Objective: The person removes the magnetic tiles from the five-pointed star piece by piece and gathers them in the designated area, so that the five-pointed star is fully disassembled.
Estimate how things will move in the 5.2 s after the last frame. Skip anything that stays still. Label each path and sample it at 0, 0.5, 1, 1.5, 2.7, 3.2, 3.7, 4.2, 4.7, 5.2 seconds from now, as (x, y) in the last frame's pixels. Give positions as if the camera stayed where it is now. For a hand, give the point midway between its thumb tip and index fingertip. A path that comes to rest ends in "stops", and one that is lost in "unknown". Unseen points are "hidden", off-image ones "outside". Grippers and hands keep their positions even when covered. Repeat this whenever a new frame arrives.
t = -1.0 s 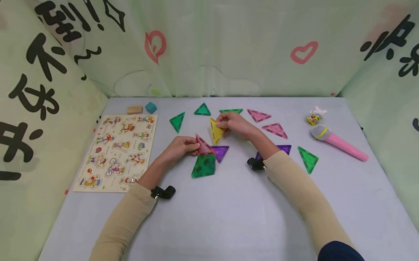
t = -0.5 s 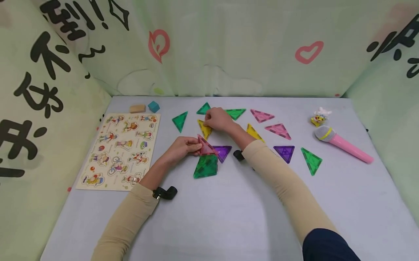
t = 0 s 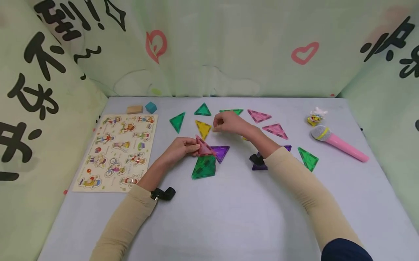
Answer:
purple triangular magnetic tile: (221, 152) (218, 152) (222, 136) (225, 134) stops
pink triangular magnetic tile: (204, 148) (203, 148) (204, 148) (202, 146) (172, 146) stops
teal-green triangular magnetic tile: (208, 170) (208, 170) (208, 170) (208, 170) (212, 178) (211, 172) (213, 173) (197, 162) stops
light green triangular magnetic tile: (202, 163) (202, 163) (202, 163) (202, 163) (204, 171) (204, 166) (189, 151) (181, 143) (193, 143) (205, 146)
pink triangular magnetic tile: hidden hidden hidden hidden hidden hidden (195, 147) (186, 139) (189, 133) (183, 146)
left hand: (207, 146) (206, 146) (206, 146) (206, 146) (175, 145) (211, 160) (196, 146) (186, 138) (196, 139) (187, 146)
right hand: (220, 130) (222, 155) (225, 138) (215, 151) (217, 161) (217, 154) (219, 162) (206, 153) (203, 150) (215, 150)

